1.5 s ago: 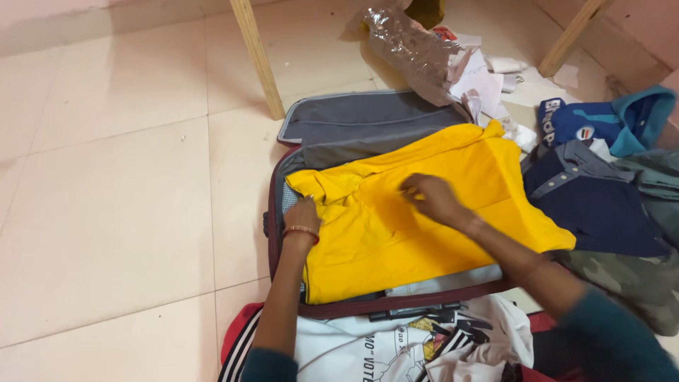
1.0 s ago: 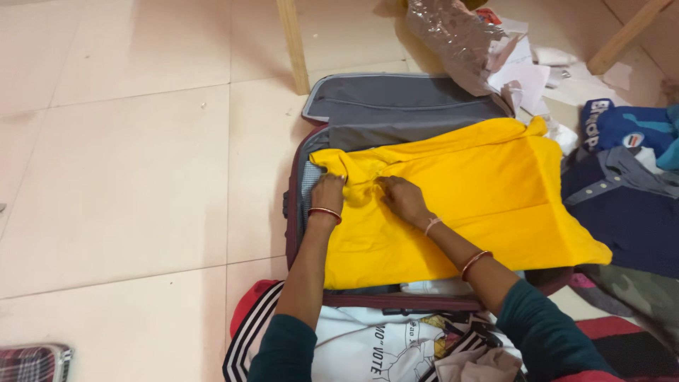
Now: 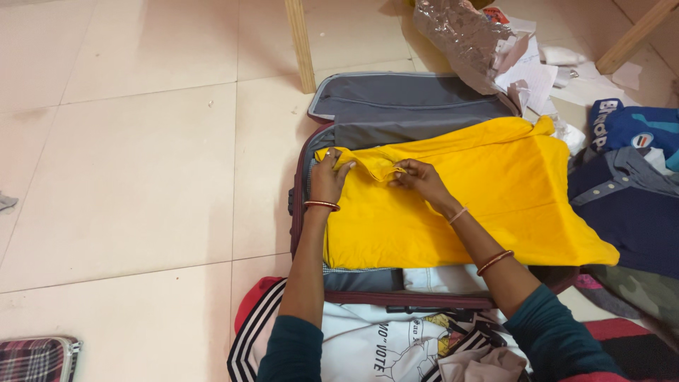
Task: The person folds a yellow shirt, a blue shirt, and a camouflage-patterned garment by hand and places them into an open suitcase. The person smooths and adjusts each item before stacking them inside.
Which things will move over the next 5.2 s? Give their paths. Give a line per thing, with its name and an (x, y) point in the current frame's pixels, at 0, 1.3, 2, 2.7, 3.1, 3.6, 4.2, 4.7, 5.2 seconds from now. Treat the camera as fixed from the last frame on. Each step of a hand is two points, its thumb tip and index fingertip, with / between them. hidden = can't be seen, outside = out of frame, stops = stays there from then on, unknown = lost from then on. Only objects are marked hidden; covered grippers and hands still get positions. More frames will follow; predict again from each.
left hand: (353, 162)/(338, 155) (349, 228)/(333, 209) (343, 203)/(341, 201) (358, 203)/(339, 233) (358, 222)/(345, 215) (352, 203)/(345, 199) (342, 214)/(343, 208) (326, 257)/(324, 241) (407, 221)/(400, 195)
right hand: (400, 175)/(395, 169) (411, 202)/(418, 198) (406, 208)/(407, 204) (407, 202)/(396, 194) (406, 206)/(398, 199) (407, 208)/(400, 199) (419, 217)/(412, 213) (426, 246)/(421, 246) (489, 211)/(485, 207)

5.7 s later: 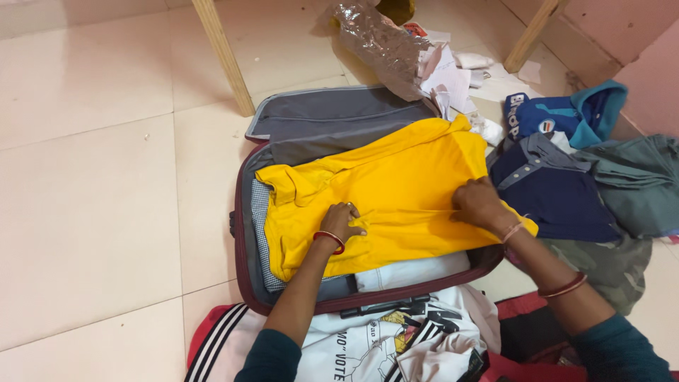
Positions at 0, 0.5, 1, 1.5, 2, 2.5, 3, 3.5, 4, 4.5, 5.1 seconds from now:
yellow shirt: (395, 199) (394, 198) (386, 203) (395, 203) (391, 207) (398, 203) (400, 205) (394, 204) (380, 204) (382, 200) (394, 220)
left hand: (363, 234)/(354, 218) (367, 240)/(355, 216) (291, 192)/(272, 198) (286, 185)/(274, 190) (271, 187)/(266, 192) (301, 204)/(289, 215) (304, 181)/(312, 187) (280, 174)/(284, 169) (259, 174)/(269, 165) (254, 176)/(262, 169) (275, 241)/(276, 233)
right hand: (454, 220)/(457, 208) (497, 188)/(504, 181) (446, 147)/(449, 144) (363, 189)/(365, 187) (369, 179)/(368, 182) (326, 196)/(320, 192) (344, 164)/(334, 163) (335, 172)/(324, 184) (412, 126)/(416, 137) (472, 122)/(465, 114) (537, 194)/(535, 180)

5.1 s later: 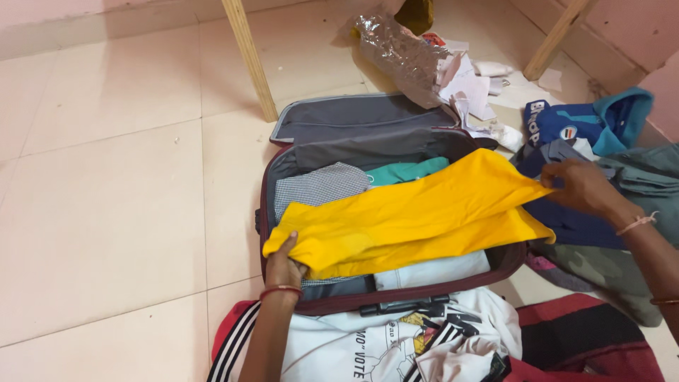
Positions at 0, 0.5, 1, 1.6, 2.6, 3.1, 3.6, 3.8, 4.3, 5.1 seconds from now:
yellow shirt: (408, 218) (408, 230) (406, 230) (406, 228) (427, 222) stops
left hand: (294, 234)/(295, 228) (287, 260)/(289, 255) (273, 245)/(276, 244) (272, 257)/(272, 254) (331, 199)/(296, 180) (320, 206)/(316, 218) (322, 245)/(302, 231) (319, 257)/(302, 236) (322, 249)/(306, 241) (319, 246)/(301, 231)
right hand: (550, 196)/(548, 182) (559, 227)/(553, 220) (538, 181)/(528, 184) (557, 211)/(552, 210) (362, 198)/(353, 200) (350, 215)/(347, 211) (359, 224)/(359, 217) (359, 218)/(359, 215) (363, 239)/(355, 208) (358, 261)/(347, 237)

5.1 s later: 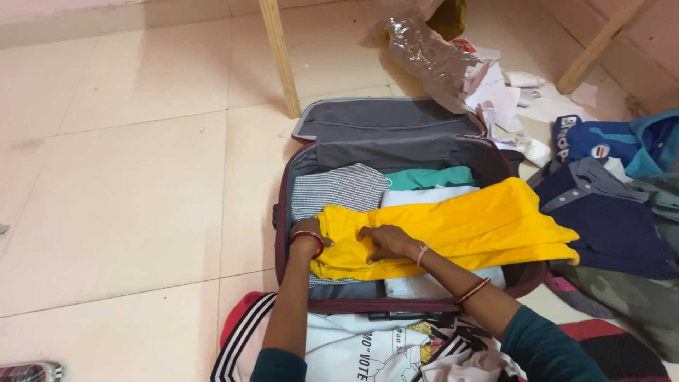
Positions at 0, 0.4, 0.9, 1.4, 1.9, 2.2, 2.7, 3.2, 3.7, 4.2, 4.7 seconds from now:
yellow shirt: (440, 233) (439, 235) (427, 232) (361, 220) (355, 217) (353, 219) (356, 223) (367, 223) (371, 222) (361, 222) (375, 229)
left hand: (332, 245)/(315, 228) (339, 247)/(324, 225) (324, 226)/(317, 220) (268, 203)/(257, 200) (257, 198)/(252, 198) (252, 194)/(248, 196) (257, 198)/(256, 198) (279, 198)/(275, 195) (287, 201)/(281, 201) (268, 202)/(268, 194) (287, 223)/(279, 214)
right hand: (370, 263)/(361, 239) (368, 260)/(361, 239) (370, 237)/(367, 222) (430, 255)/(421, 225) (453, 250)/(441, 233) (466, 266)/(456, 257) (473, 251)/(498, 252) (471, 243)/(493, 216) (468, 229)/(473, 224) (463, 230)/(465, 222) (474, 203)/(473, 190)

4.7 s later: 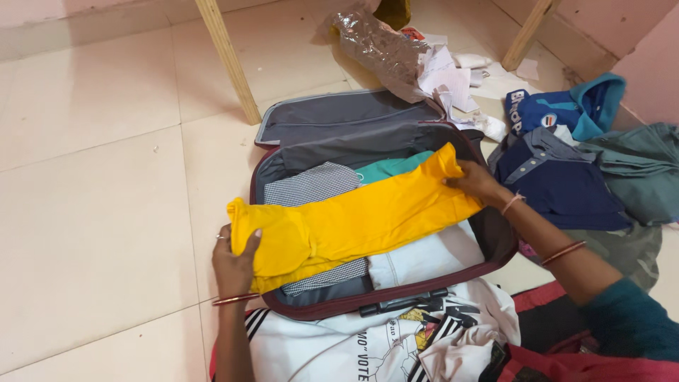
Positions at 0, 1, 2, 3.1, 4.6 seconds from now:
yellow shirt: (350, 223) (375, 195) (394, 219) (391, 227) (455, 130)
left hand: (259, 231)/(249, 223) (360, 172)/(355, 160) (388, 268)/(385, 248) (349, 232)/(334, 232) (450, 92)/(445, 83)
right hand: (442, 183)/(439, 171) (372, 168)/(357, 176) (434, 213)/(428, 188) (407, 216)/(400, 176) (456, 148)/(425, 149)

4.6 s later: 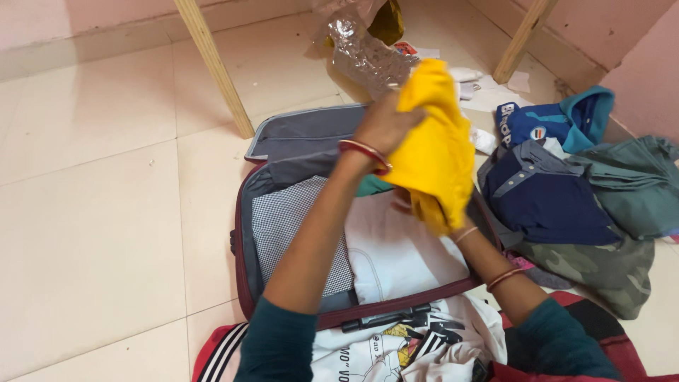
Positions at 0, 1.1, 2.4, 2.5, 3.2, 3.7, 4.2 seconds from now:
yellow shirt: (433, 149) (380, 190) stops
left hand: (423, 113)/(420, 104) (367, 190)/(348, 168) (386, 207)/(370, 182) (387, 207)/(370, 182) (388, 208)/(370, 184) (387, 205)/(369, 179) (401, 228)/(384, 193)
right hand: (437, 165)/(408, 166) (396, 179)/(405, 155) (389, 194)/(398, 171) (389, 194)/(398, 173) (411, 219)/(398, 190) (403, 213)/(405, 180) (411, 240)/(398, 202)

